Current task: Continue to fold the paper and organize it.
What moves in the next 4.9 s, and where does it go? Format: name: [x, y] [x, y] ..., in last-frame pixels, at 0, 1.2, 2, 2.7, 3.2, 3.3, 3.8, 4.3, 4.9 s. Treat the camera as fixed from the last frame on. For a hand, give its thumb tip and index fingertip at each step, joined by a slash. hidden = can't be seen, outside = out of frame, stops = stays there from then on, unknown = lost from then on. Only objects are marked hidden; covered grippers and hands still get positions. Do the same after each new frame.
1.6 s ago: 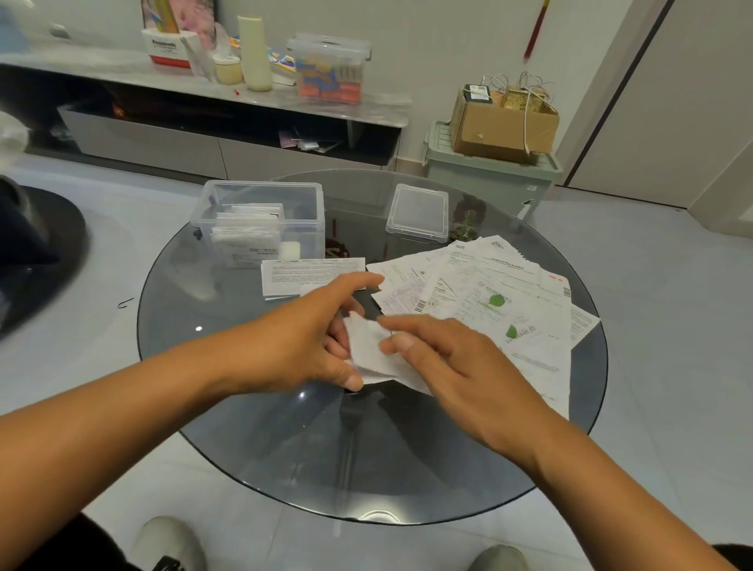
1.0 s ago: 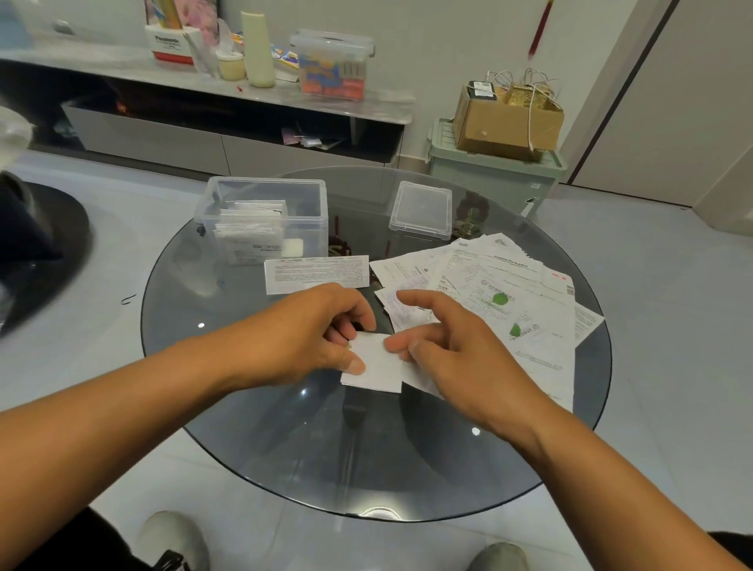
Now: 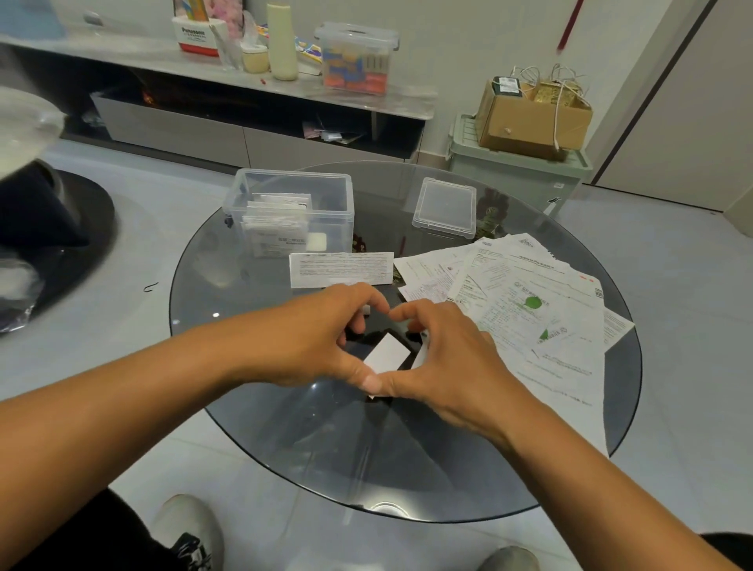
small white paper slip: [387, 354] [337, 302] [337, 302] [337, 302] [337, 302] hidden hidden hidden hidden
small white paper slip: hidden [481, 341] [456, 336] [452, 350] [410, 312] [404, 306] [401, 293] stops
small white paper slip: hidden hidden hidden hidden hidden hidden [428, 344] [445, 354] [423, 347]
left hand: [383, 388]/[391, 313] [441, 368]/[463, 305] [423, 360]/[427, 302] [423, 359]/[422, 323] [380, 340]/[413, 338] [360, 321]/[383, 326] [433, 365]/[451, 322] [427, 379]/[407, 368] [414, 375]/[417, 332]
right hand: [361, 385]/[388, 311] [477, 331]/[471, 343] [456, 350]/[467, 326] [412, 359]/[446, 348] [473, 327]/[490, 288] [488, 328]/[501, 304] [448, 367]/[448, 366] [440, 372]/[439, 346] [455, 355]/[448, 325]

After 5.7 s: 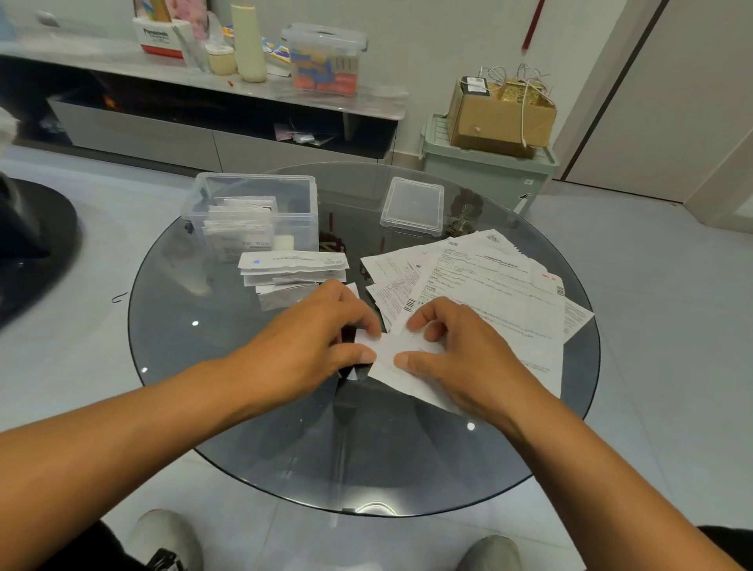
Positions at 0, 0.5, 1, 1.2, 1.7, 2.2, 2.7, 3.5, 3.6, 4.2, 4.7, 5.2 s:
small white paper slip: [386, 350] [405, 359] [311, 285] [297, 297] stops
large printed paper sheet: [485, 324] [485, 324] [485, 324] [486, 322] [460, 329] [474, 303] [447, 314] [456, 307] [458, 313] [454, 310] [457, 309] [429, 283]
left hand: [376, 353]/[382, 335] [365, 360]/[379, 362] [304, 328]/[326, 338] [361, 351]/[396, 323] [402, 354]/[424, 349] [398, 302]/[408, 277] [396, 354]/[430, 319] [410, 350]/[396, 253] [404, 332]/[396, 256] [397, 342]/[430, 339] [411, 358]/[440, 352] [466, 350]/[434, 327]
right hand: [397, 354]/[412, 331] [398, 387]/[397, 328] [410, 397]/[396, 333] [418, 374]/[397, 337] [452, 386]/[435, 361] [499, 356]/[483, 320] [473, 338]/[504, 278] [486, 298]/[500, 292] [483, 301]/[499, 282] [480, 329]/[516, 285] [509, 258]/[526, 249] [479, 262]/[490, 223]

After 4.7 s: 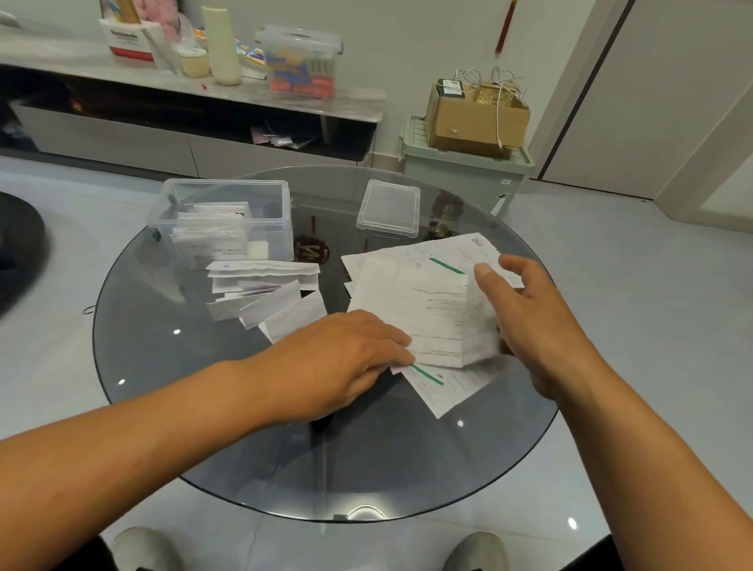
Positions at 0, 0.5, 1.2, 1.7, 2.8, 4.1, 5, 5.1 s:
large printed paper sheet: [424, 312] [396, 288] [387, 308] [392, 322] [380, 331] [340, 278] [305, 284] [312, 293]
left hand: [386, 362]/[415, 353] [438, 352]/[408, 329] [399, 360]/[389, 313] [394, 333]/[396, 268] [379, 357]/[376, 326] [327, 301]/[318, 299] [280, 284]/[277, 293] [297, 290]/[296, 292]
right hand: [479, 259]/[497, 249] [449, 264]/[460, 225] [431, 334]/[403, 304] [416, 327]/[434, 350] [371, 335]/[384, 313] [342, 272]/[335, 280] [312, 285]/[304, 251] [311, 293]/[310, 282]

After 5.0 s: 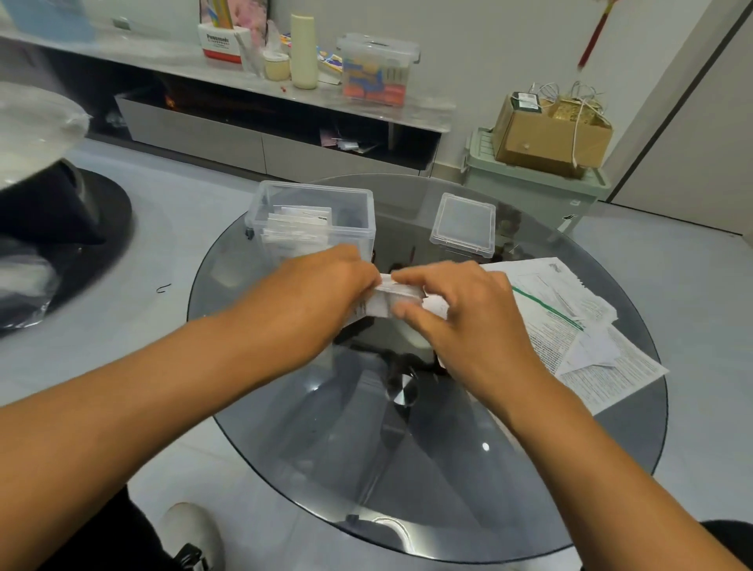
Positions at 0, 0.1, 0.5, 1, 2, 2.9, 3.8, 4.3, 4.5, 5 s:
large printed paper sheet: [392, 299] [396, 309] [404, 310] [391, 346] [418, 301] [406, 325] [404, 326] [406, 301] [405, 303] [401, 327]
long folded printed paper: [348, 281] [348, 281] [348, 281] [348, 281] [348, 281] [348, 281] [348, 281] [348, 281] [348, 281] [366, 293]
left hand: [365, 295]/[362, 305] [382, 304]/[380, 306] [347, 310]/[336, 307] [355, 355]/[360, 317] [392, 346]/[398, 289] [379, 350]/[356, 292] [338, 386]/[338, 352] [385, 325]/[382, 307] [397, 333]/[415, 318] [346, 300]/[347, 280]
right hand: [398, 301]/[394, 265] [395, 308]/[393, 297] [413, 311]/[418, 320] [402, 350]/[394, 347] [440, 316]/[457, 306] [412, 327]/[414, 327] [397, 321]/[395, 330] [411, 289]/[397, 299] [407, 291]/[409, 300] [413, 325]/[394, 291]

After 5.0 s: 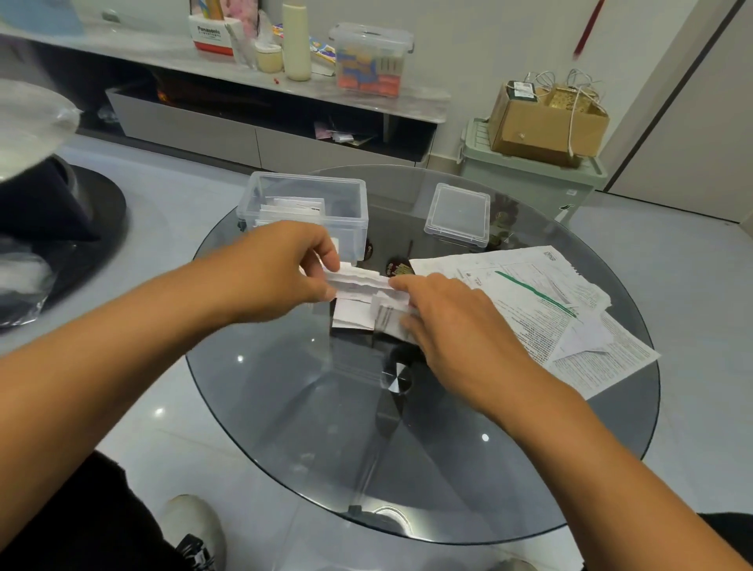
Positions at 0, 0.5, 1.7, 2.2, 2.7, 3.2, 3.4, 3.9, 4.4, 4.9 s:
clear plastic box: [306, 210] [306, 210] [306, 210] [306, 210] [306, 210] [306, 210] [306, 210] [306, 210] [306, 211] [334, 254]
large printed paper sheet: [394, 316] [419, 277] [420, 279] [421, 296] [417, 287] [455, 261] [443, 288] [434, 287] [424, 264] [453, 216]
left hand: [339, 290]/[339, 269] [351, 302]/[356, 263] [410, 303]/[389, 269] [342, 279]/[335, 260] [344, 300]/[329, 295] [407, 295]/[401, 268] [421, 308]/[384, 288] [385, 279]/[395, 285] [360, 225]/[371, 194] [324, 279]/[336, 260]
right hand: [406, 314]/[387, 280] [425, 275]/[424, 284] [421, 268]/[404, 268] [433, 300]/[430, 294] [417, 269]/[405, 283] [457, 269]/[458, 244] [452, 294]/[455, 290] [427, 273]/[413, 274] [434, 276]/[427, 238] [448, 202]/[478, 141]

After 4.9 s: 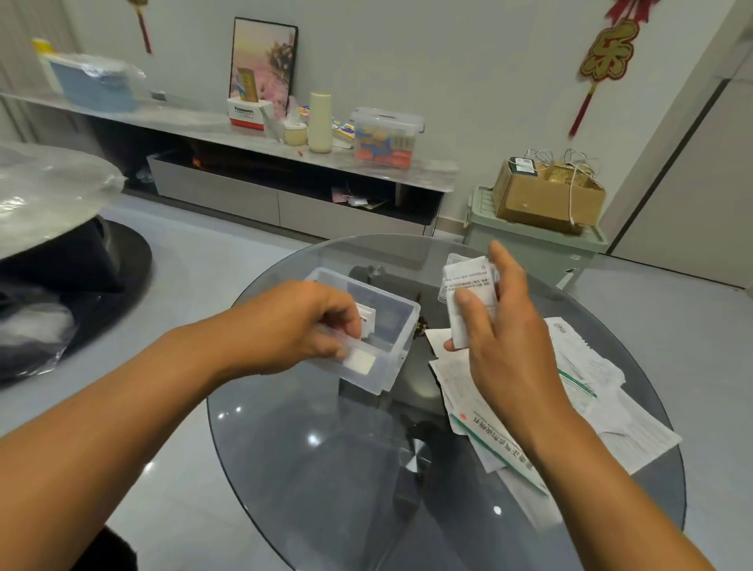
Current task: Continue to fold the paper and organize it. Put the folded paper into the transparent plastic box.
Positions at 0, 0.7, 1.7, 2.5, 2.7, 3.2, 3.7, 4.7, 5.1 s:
clear plastic box: [356, 328] [359, 319] [348, 317] [335, 271] stops
large printed paper sheet: [469, 299] [386, 283] [350, 317] hidden hidden hidden hidden hidden hidden
leaflet with green stripe: [482, 418] [482, 418] hidden [518, 437] [514, 441] [552, 421] [539, 422] [530, 411] [517, 410]
left hand: [346, 351]/[358, 335] [347, 363]/[358, 317] [342, 343]/[354, 293] [378, 326]/[399, 269] [454, 398]/[488, 350] [486, 440]/[517, 373] [479, 436]/[498, 394] [490, 419]/[487, 402] [475, 403]/[488, 374]
right hand: [465, 287]/[491, 235] [389, 287]/[395, 287] [360, 298]/[363, 298] [464, 414]/[495, 370] [486, 467]/[489, 405] [563, 461]/[518, 416] [520, 443]/[510, 405] [520, 422]/[517, 414] [499, 410]/[532, 385]

